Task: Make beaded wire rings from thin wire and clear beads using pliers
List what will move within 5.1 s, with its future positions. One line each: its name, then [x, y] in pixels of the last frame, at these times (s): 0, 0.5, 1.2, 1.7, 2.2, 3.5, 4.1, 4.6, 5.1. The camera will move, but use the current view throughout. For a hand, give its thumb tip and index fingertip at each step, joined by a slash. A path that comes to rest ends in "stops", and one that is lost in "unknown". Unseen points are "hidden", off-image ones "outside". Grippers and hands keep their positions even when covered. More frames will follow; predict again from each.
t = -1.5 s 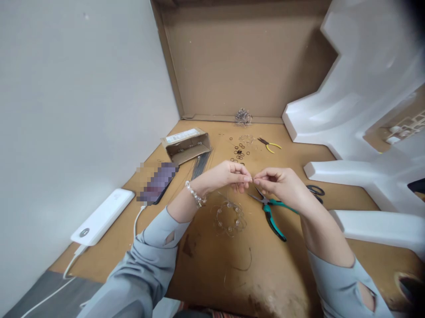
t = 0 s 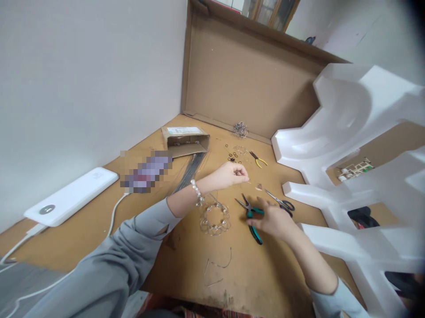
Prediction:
teal-handled needle-nose pliers: [250, 213] [255, 213] [282, 196] [281, 196] hidden [287, 193] [288, 199] [289, 204] [287, 194]
right hand: [251, 219]/[257, 198] [263, 222]/[261, 212] [285, 198]/[287, 187] [286, 196]/[286, 186] unknown

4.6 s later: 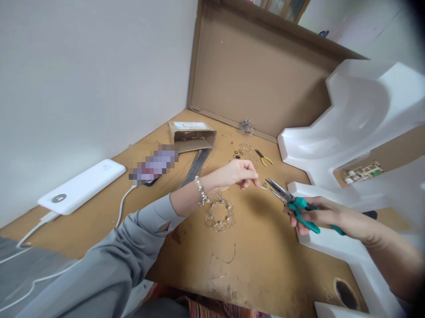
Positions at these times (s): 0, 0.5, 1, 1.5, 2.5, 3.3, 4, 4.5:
teal-handled needle-nose pliers: [297, 205] [295, 194] [292, 181] [303, 185] [300, 193] [299, 194] [298, 194] [296, 196]
thin wire piece with clear bead: [259, 185] [256, 178] [271, 191] [274, 191] [259, 186] [257, 187] [257, 186] [259, 184]
left hand: [258, 176]/[254, 176] [261, 173]/[256, 175] [277, 191]/[266, 190] [270, 197]/[263, 197] [260, 181]/[250, 179] [262, 182]/[248, 180] [261, 183]/[248, 181] [262, 178]/[257, 180]
right hand: [302, 210]/[291, 218] [295, 203]/[293, 200] [269, 193]/[270, 188] [281, 199]/[282, 192] [306, 192]/[301, 184] [303, 194]/[301, 185] [305, 193]/[301, 184] [296, 199]/[298, 192]

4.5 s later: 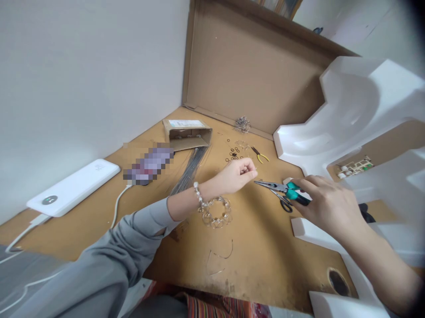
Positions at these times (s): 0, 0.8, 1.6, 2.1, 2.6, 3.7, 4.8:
teal-handled needle-nose pliers: [290, 191] [275, 199] [255, 211] [263, 208] stops
beaded wire ring: [216, 211] [216, 211] [216, 211] [216, 211] [221, 212] [230, 216] [230, 218]
thin wire piece with clear bead: [254, 180] [252, 183] [257, 185] [249, 194] [238, 201] [247, 200] [238, 204]
left hand: [257, 174]/[252, 176] [250, 179]/[247, 183] [258, 188]/[252, 189] [244, 195]/[242, 198] [224, 209]/[230, 206] [231, 204]/[234, 205] [231, 209]/[234, 208]
right hand: [291, 194]/[292, 187] [277, 203]/[283, 198] [253, 215]/[258, 206] [252, 192]/[249, 196] [240, 201]/[238, 204] [251, 199]/[250, 201] [241, 204]/[240, 209]

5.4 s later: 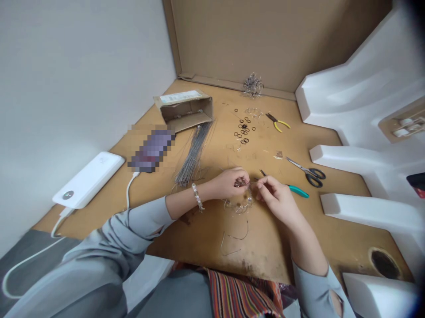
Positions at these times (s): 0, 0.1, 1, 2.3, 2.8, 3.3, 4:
beaded wire ring: [240, 199] [239, 200] [235, 199] [231, 182] [231, 183] [230, 183] [236, 186]
thin wire piece with clear bead: [254, 183] [256, 183] [248, 193] [244, 170] [242, 171] [241, 170] [247, 167]
left hand: [246, 187]/[248, 185] [245, 188]/[249, 188] [244, 184]/[245, 184] [239, 168]/[240, 167] [239, 168]/[240, 167] [238, 169]/[239, 168] [241, 172]/[244, 170]
right hand: [258, 185]/[258, 190] [259, 186]/[260, 190] [253, 199]/[251, 203] [251, 176]/[248, 180] [249, 177]/[248, 183] [249, 178]/[245, 179] [248, 164]/[251, 171]

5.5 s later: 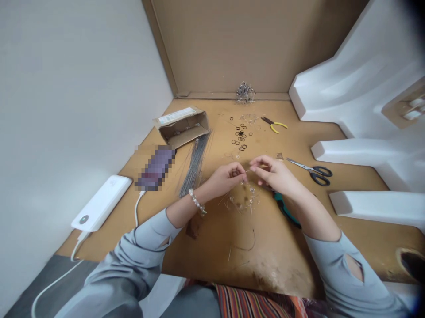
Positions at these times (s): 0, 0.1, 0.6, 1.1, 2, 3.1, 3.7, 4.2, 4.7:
teal-handled needle-nose pliers: [279, 198] [279, 198] [279, 198] [279, 198] [279, 198] [279, 198] [294, 197] [297, 197] [293, 198]
beaded wire ring: [242, 196] [242, 195] [243, 197] [246, 196] [243, 198] [248, 200] [247, 202] [250, 206] [250, 206]
left hand: [247, 177]/[244, 178] [246, 176]/[243, 177] [244, 177]/[244, 177] [247, 179]/[248, 181] [247, 187]/[245, 190] [246, 181]/[247, 183] [247, 182]/[249, 184] [251, 187]/[252, 189] [250, 188]/[252, 190]
right hand: [252, 168]/[252, 168] [258, 172]/[259, 172] [253, 190]/[256, 191] [258, 188]/[255, 187] [255, 188]/[255, 189] [264, 189]/[266, 178] [305, 205]/[303, 198] [312, 205]/[309, 197] [309, 206]/[306, 199]

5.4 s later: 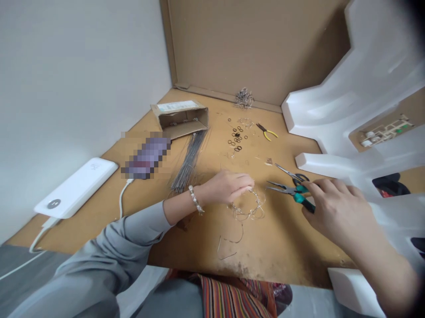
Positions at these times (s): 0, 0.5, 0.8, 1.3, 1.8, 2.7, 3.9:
teal-handled needle-nose pliers: [297, 194] [319, 191] [293, 202] [286, 200] [287, 203] [290, 208] [294, 208]
right hand: [304, 200]/[305, 190] [316, 201]/[310, 191] [305, 209]/[300, 196] [299, 203]/[295, 196] [302, 209]/[300, 206] [305, 215]/[298, 210] [307, 215]/[298, 210]

